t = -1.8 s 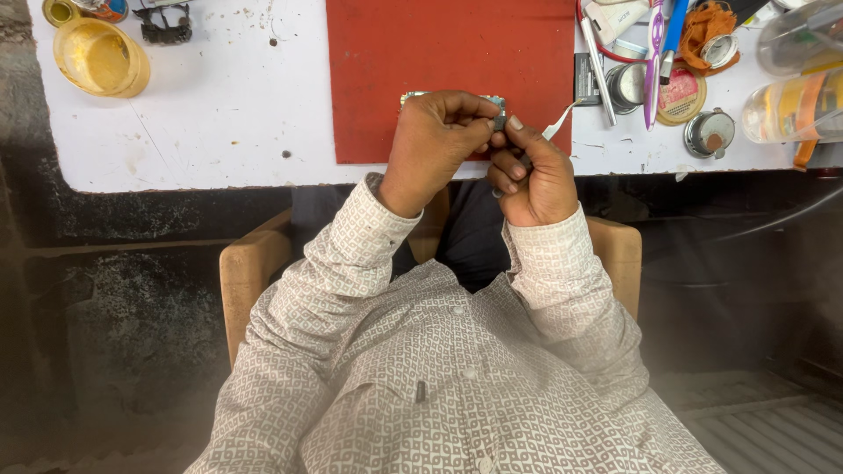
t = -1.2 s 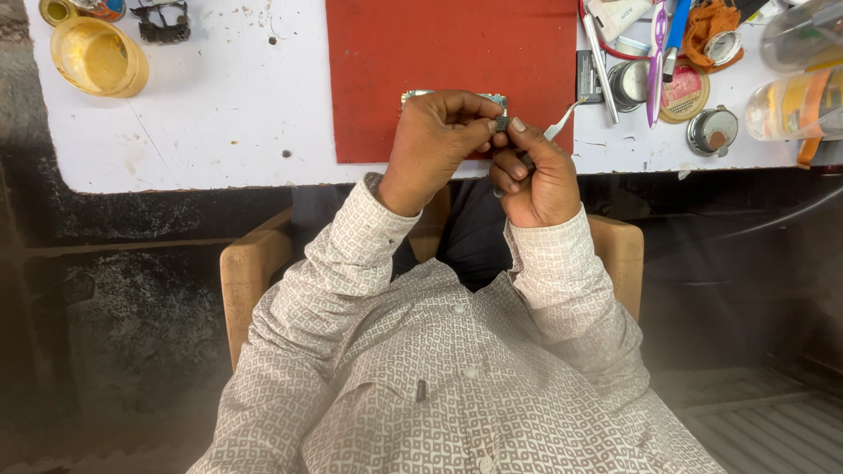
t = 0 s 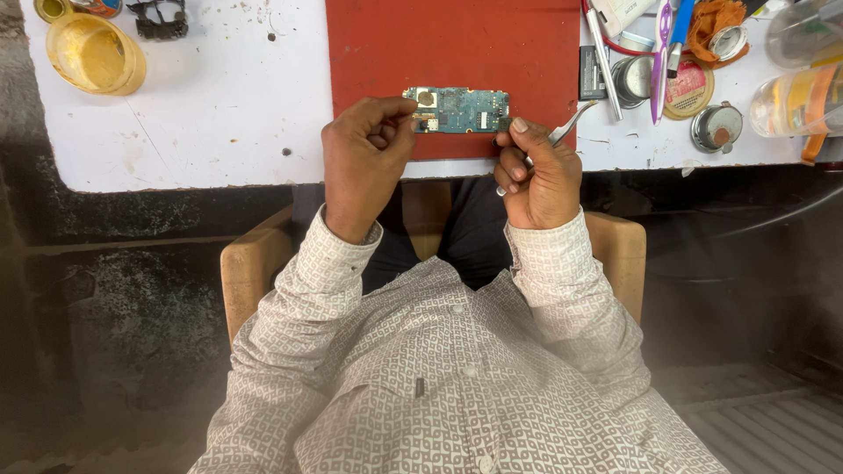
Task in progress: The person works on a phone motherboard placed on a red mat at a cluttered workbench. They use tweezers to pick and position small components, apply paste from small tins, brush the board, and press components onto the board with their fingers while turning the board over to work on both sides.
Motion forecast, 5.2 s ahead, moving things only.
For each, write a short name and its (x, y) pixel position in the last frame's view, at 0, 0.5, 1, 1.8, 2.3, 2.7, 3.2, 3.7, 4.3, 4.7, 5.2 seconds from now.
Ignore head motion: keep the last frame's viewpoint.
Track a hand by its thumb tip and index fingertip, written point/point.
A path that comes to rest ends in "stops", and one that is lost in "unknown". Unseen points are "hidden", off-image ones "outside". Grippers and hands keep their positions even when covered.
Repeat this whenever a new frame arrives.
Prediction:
curved metal tweezers: (549, 140) (573, 135) (570, 140) (570, 143) (570, 139) (560, 139) (556, 143) (558, 142) (581, 141) (587, 139) (541, 98)
small square dark chip: (504, 125) (537, 116) (533, 122) (531, 125) (530, 124) (517, 130) (519, 135) (536, 136) (568, 140) (549, 112) (530, 83)
left hand: (411, 123)/(413, 105) (442, 124)/(425, 80) (441, 128)/(424, 84) (442, 131)/(423, 90) (475, 126)/(468, 107) (499, 129)/(503, 134) (498, 138)/(502, 145) (513, 144)/(519, 155) (441, 138)/(428, 86) (444, 135)/(432, 92) (451, 142)/(437, 96)
right hand: (524, 128)/(518, 135) (545, 120)/(540, 126) (540, 125)/(535, 132) (534, 127)/(535, 132) (541, 124)/(539, 130) (530, 128)/(524, 136) (529, 148)/(520, 119) (538, 148)/(529, 126) (562, 152)/(555, 130) (531, 122)/(537, 103) (523, 89)/(527, 70)

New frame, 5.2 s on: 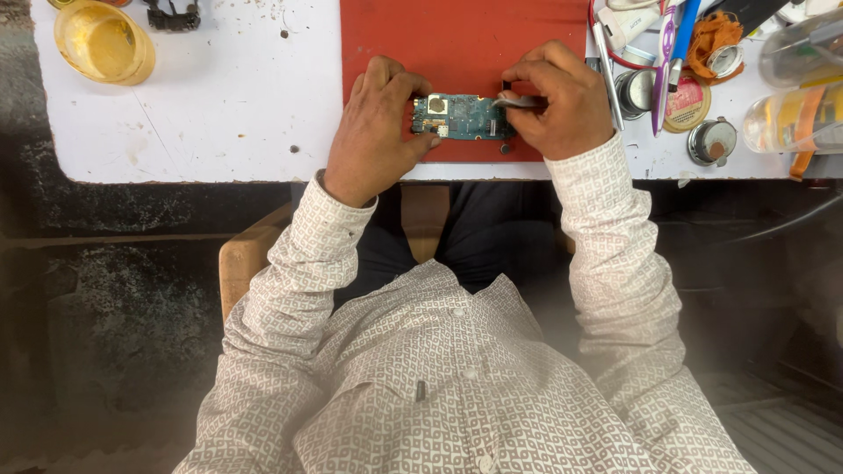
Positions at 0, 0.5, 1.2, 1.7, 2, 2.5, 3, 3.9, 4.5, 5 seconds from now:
curved metal tweezers: (523, 103) (527, 85) (586, 119) (633, 147) (579, 132) (552, 147) (435, 98) (510, 122) (498, 121) (498, 120)
small square dark chip: (507, 86) (509, 77) (512, 64) stops
yellow paste tub: (104, 43) (104, 43) (104, 43) (104, 43) (104, 43) (100, 18) (373, 117) (234, 43) (232, 51) (232, 51)
left hand: (435, 141)/(423, 96) (431, 141)/(420, 92) (377, 110)/(369, 73) (367, 102)/(360, 88) (233, 78)/(144, 43) (175, 22)/outside (391, 136)/(368, 50) (288, 69)/(183, 17) (443, 133)/(437, 106) (441, 134)/(434, 112)
right hand: (506, 93)/(510, 75) (507, 89)/(508, 64) outside (627, 153)/(627, 117) (574, 150)/(580, 126) (558, 157)/(568, 139) (442, 106)/(443, 97) (505, 124)/(512, 112) stops

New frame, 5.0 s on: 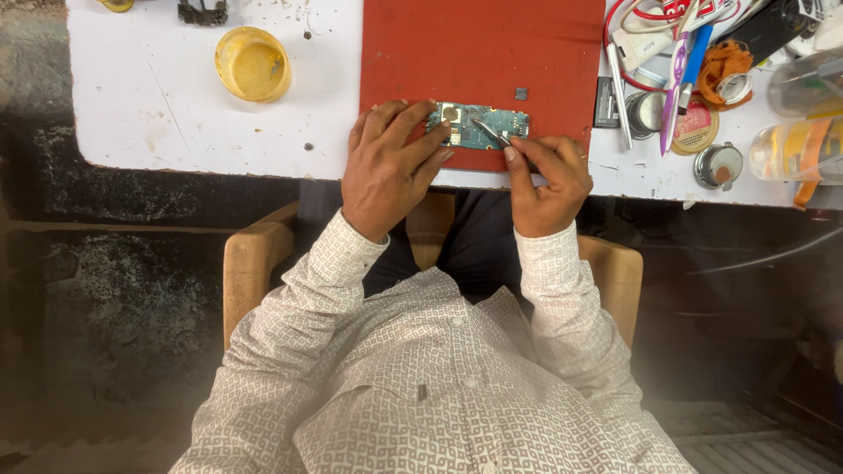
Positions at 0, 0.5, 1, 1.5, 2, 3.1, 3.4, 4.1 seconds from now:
right hand: (508, 148)/(516, 138) (519, 140)/(518, 133) (513, 145)/(519, 138) (516, 149)/(516, 143) (518, 146)/(520, 138) (519, 138)/(519, 133) stops

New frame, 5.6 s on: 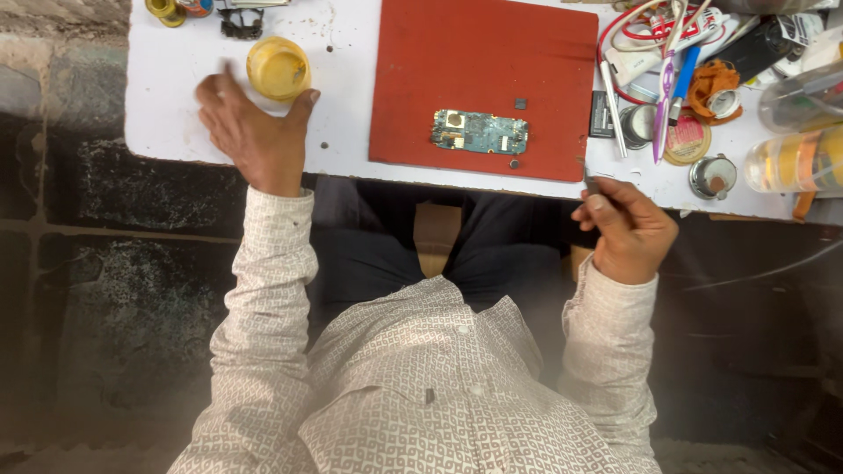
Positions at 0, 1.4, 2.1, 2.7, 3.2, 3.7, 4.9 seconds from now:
curved metal tweezers: (594, 192) (457, 149) (599, 120) (537, 96) (577, 72) (593, 110) (584, 108)
small square dark chip: (520, 103) (520, 103) (520, 103) (527, 100) (546, 90) (554, 112) (533, 99)
yellow paste tub: (279, 70) (419, 143) (305, 77) stops
left hand: (313, 101)/(225, 65) (413, 170)/(405, 117) (330, 110)/(271, 67) (381, 134)/(344, 101) (457, 150)/(445, 112) (455, 163)/(446, 123) (452, 164)/(447, 117)
right hand: (593, 196)/(599, 179) (466, 155)/(465, 146) (557, 124)/(569, 105) (525, 116)/(533, 101) (556, 90)/(556, 97) (572, 117)/(567, 122) (560, 105)/(569, 90)

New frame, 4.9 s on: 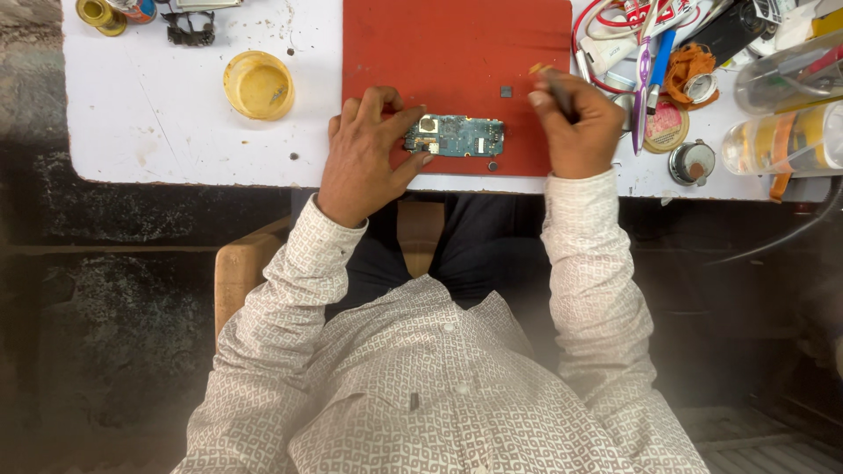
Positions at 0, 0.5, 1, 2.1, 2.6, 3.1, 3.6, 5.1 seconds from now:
curved metal tweezers: (558, 95) (599, 128) (589, 147) (571, 164) (580, 169) (591, 169) (590, 174) (548, 94)
left hand: (428, 160)/(419, 112) (415, 163)/(406, 108) (407, 155)/(404, 109) (405, 146)/(405, 110) (403, 147)/(405, 111) (407, 457)/(435, 435) unknown
right hand: (534, 93)/(542, 77) (603, 139)/(589, 121) (587, 160)/(577, 148) (570, 175)/(559, 166) (581, 177)/(569, 170) (589, 185)/(575, 172) (589, 182)/(578, 170) (524, 127)/(527, 101)

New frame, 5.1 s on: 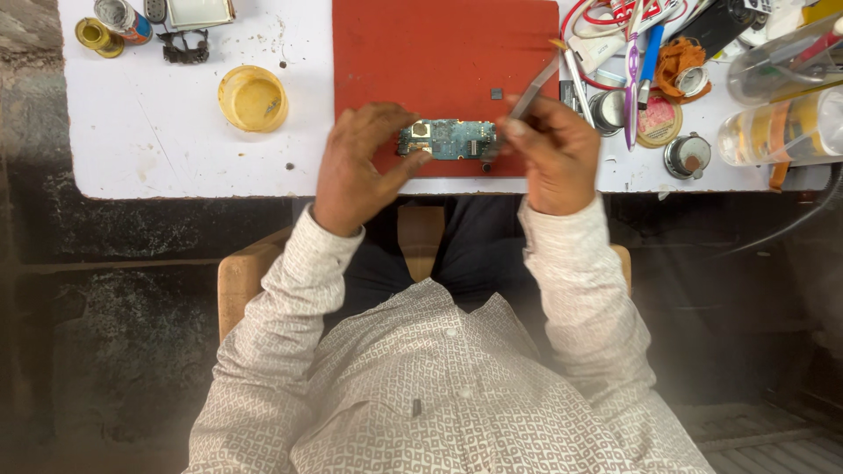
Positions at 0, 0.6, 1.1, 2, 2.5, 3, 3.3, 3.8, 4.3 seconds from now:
curved metal tweezers: (529, 95) (369, 47) stops
small square dark chip: (497, 93) (497, 91) (490, 91) (480, 91) stops
purple and white toothbrush: (631, 84) (631, 84) (631, 84) (631, 84) (655, 67) (680, 48) outside hidden hidden
left hand: (427, 156)/(416, 116) (362, 84)/(358, 84) (358, 78)/(349, 81) (381, 152)/(375, 118) (430, 131)/(428, 127) (423, 133)/(420, 129) (414, 139)/(411, 135) (408, 149)/(402, 143) (420, 146)/(414, 140)
right hand: (510, 128)/(512, 103) (504, 97)/(506, 80) (496, 96)/(502, 93) (714, 161)/(731, 156) outside (749, 4)/outside outside outside outside

